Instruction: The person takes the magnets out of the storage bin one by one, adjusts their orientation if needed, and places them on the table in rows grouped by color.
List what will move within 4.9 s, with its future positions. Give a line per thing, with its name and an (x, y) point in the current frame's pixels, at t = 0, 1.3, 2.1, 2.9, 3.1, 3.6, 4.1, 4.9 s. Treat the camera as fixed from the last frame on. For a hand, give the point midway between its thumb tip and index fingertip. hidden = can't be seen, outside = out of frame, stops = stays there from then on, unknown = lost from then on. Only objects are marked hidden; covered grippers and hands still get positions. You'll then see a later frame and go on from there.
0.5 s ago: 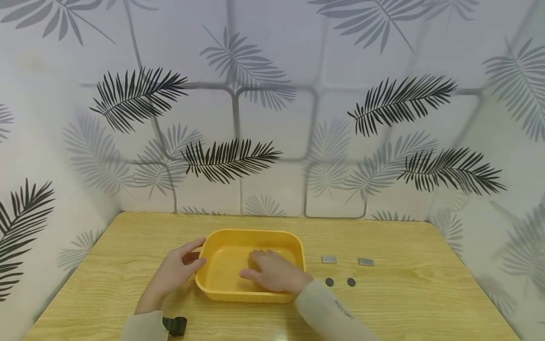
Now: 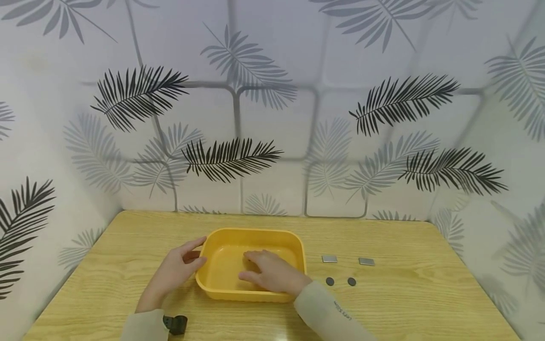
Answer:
small round black magnet: hidden (245, 278) (246, 275) (266, 257) (278, 254) (312, 253) (341, 259) (373, 272)
right hand: (245, 256) (250, 270) (249, 270) (268, 252) (279, 249) (310, 248) (337, 254) (366, 267)

